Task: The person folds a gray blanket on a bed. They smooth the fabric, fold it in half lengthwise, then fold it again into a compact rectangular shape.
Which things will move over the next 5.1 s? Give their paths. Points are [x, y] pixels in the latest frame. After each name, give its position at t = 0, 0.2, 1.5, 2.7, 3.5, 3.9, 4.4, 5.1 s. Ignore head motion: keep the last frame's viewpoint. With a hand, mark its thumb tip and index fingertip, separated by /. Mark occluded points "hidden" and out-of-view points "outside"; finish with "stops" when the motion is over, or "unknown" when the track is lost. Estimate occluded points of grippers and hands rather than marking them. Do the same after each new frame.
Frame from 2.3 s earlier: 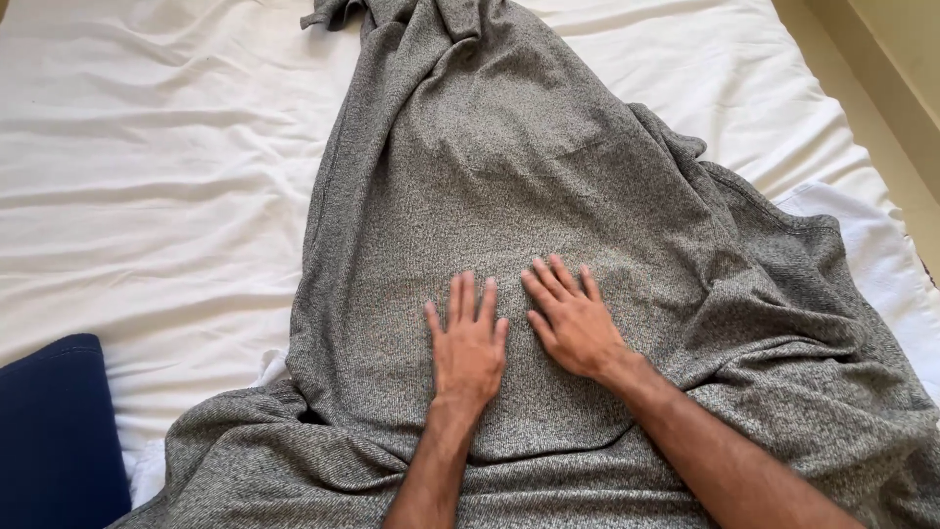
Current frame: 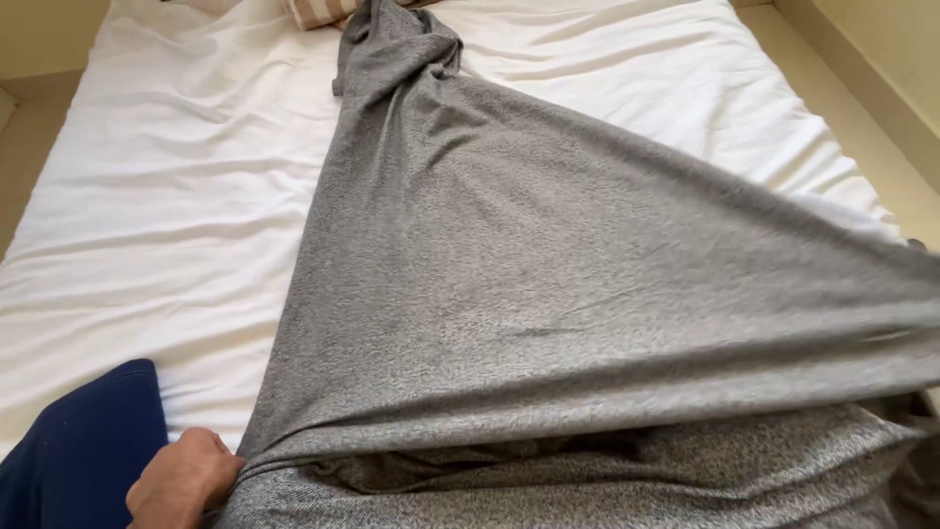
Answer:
gray blanket: [551, 316] [550, 317] [549, 330] [544, 331] [548, 336] [550, 338] [552, 338] [539, 333]
left hand: [240, 466]/[225, 462] [269, 411]/[246, 389] [426, 377]/[385, 367] [508, 393]/[489, 334] [411, 345]/[358, 333] [508, 364]/[477, 317] [481, 347]/[438, 315] [532, 345]/[503, 301]

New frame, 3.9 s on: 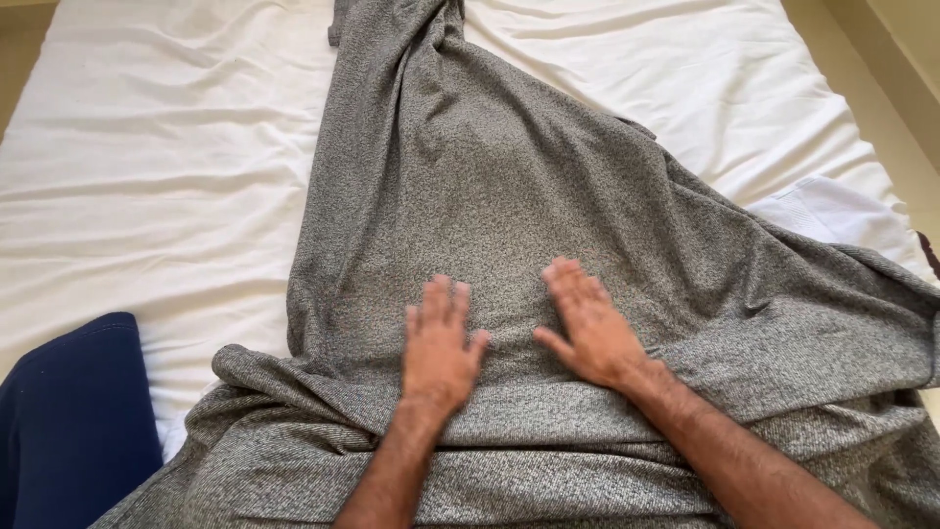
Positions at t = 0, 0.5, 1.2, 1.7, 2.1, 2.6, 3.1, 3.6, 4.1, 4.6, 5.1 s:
gray blanket: [529, 309] [531, 309] [518, 302] [511, 297] [511, 292] [502, 283] [512, 297] [521, 301] [522, 312] [523, 327] [534, 302]
left hand: [484, 332]/[456, 284] [459, 314]/[417, 280] [510, 314]/[484, 269] [452, 269]/[433, 233] [426, 255]/[384, 230] [470, 238]/[450, 201] [436, 276]/[399, 246] [447, 310]/[403, 284] [499, 378]/[433, 323] [443, 382]/[439, 353] [463, 356]/[454, 349]
right hand: [539, 328]/[560, 267] [559, 312]/[581, 263] [532, 315]/[538, 257] [540, 243]/[554, 200] [555, 238]/[575, 195] [503, 220]/[512, 176] [545, 268]/[566, 224] [547, 320]/[577, 264] [548, 362]/[575, 297] [635, 311]/[636, 278] [717, 241]/[725, 225]

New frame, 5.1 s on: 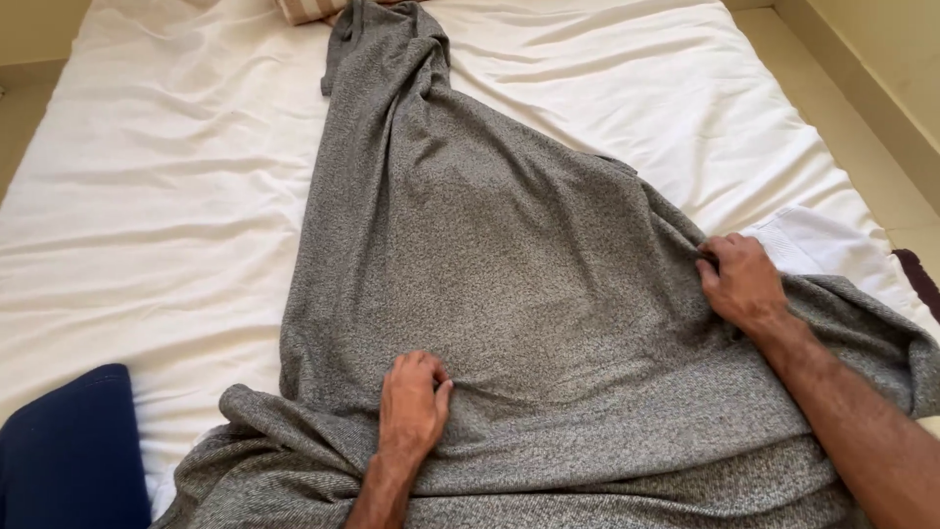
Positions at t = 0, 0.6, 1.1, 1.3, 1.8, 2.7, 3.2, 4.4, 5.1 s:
gray blanket: [521, 331] [516, 332] [518, 350] [513, 366] [513, 348] [507, 282] [533, 275] [554, 302] [553, 314]
left hand: [452, 388]/[443, 381] [414, 356]/[404, 357] [418, 468]/[402, 465] [428, 528]/[409, 508] [425, 399]/[406, 389] [422, 394]/[385, 400] [401, 354]/[382, 362] [311, 333]/[285, 323] [441, 410]/[432, 376]
right hand: [696, 264]/[704, 248] [756, 225]/[755, 249] [815, 265]/[829, 304] [810, 359]/[841, 365] [648, 203]/[637, 198] [636, 164]/[629, 166] [596, 277]/[589, 224] [605, 339]/[622, 279] [670, 325]/[708, 279]

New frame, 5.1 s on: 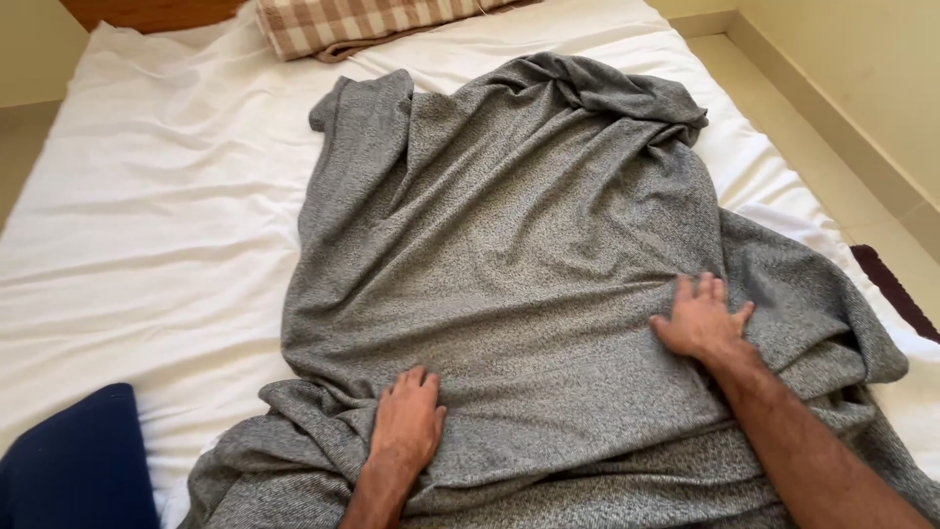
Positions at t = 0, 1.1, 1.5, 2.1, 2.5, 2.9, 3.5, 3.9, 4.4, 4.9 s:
gray blanket: [543, 316] [544, 316] [532, 299] [528, 291] [533, 292] [528, 290] [535, 300] [537, 302] [534, 294] [513, 283]
left hand: [441, 410]/[432, 379] [468, 443]/[452, 438] [464, 397]/[462, 368] [440, 373]/[429, 382] [441, 374]/[421, 361] [489, 376]/[453, 319] [472, 377]/[398, 325] [467, 414]/[401, 338] [483, 397]/[423, 338] [476, 289]/[439, 260]
right hand: [653, 322]/[684, 279] [801, 304]/[789, 281] [561, 348]/[551, 329] [543, 402]/[552, 398] [534, 367]/[539, 369] [535, 352]/[545, 292] [580, 365]/[627, 312] [597, 394]/[646, 387] [617, 348]/[636, 335] [520, 303]/[530, 258]

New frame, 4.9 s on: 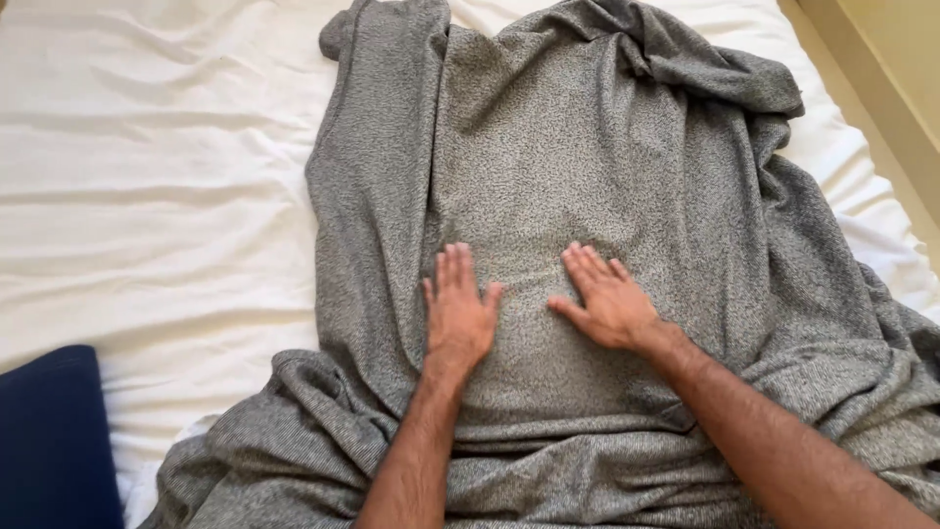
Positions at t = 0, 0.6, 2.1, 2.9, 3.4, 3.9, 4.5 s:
gray blanket: [543, 279] [556, 279] [568, 302] [557, 287] [574, 303] [571, 325] [569, 325]
left hand: [501, 282]/[461, 242] [432, 283]/[392, 255] [373, 355]/[325, 327] [432, 354]/[431, 352] [426, 339]/[419, 335] [419, 409]/[393, 403] [480, 349]/[466, 309]
right hand: [549, 303]/[565, 252] [586, 281]/[619, 241] [624, 345]/[650, 297] [620, 300]/[623, 293] [662, 279]/[668, 278] [654, 380]/[675, 380] [608, 355]/[604, 321]

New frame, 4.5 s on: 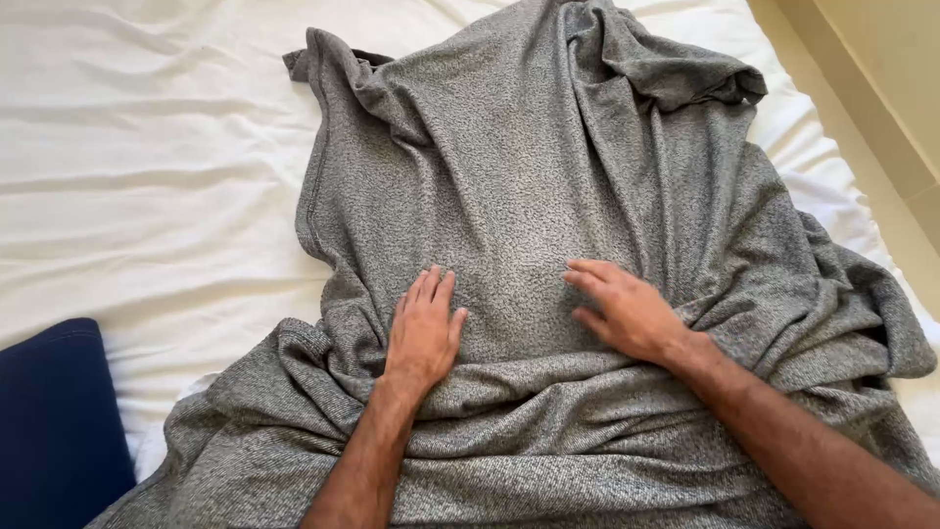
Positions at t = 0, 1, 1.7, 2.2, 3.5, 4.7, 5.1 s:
gray blanket: [543, 287] [538, 278] [554, 287] [545, 255] [540, 269] stops
left hand: [462, 313]/[447, 278] [499, 325]/[465, 271] [442, 322]/[388, 290] [515, 340]/[491, 285] [468, 296]/[449, 260] [468, 289]/[436, 258] [429, 281]/[381, 260]
right hand: [580, 313]/[576, 282] [548, 314]/[569, 253] [573, 306]/[608, 258] [529, 328]/[543, 268] [543, 283]/[555, 240] [534, 289]/[548, 246] [543, 279]/[567, 241]

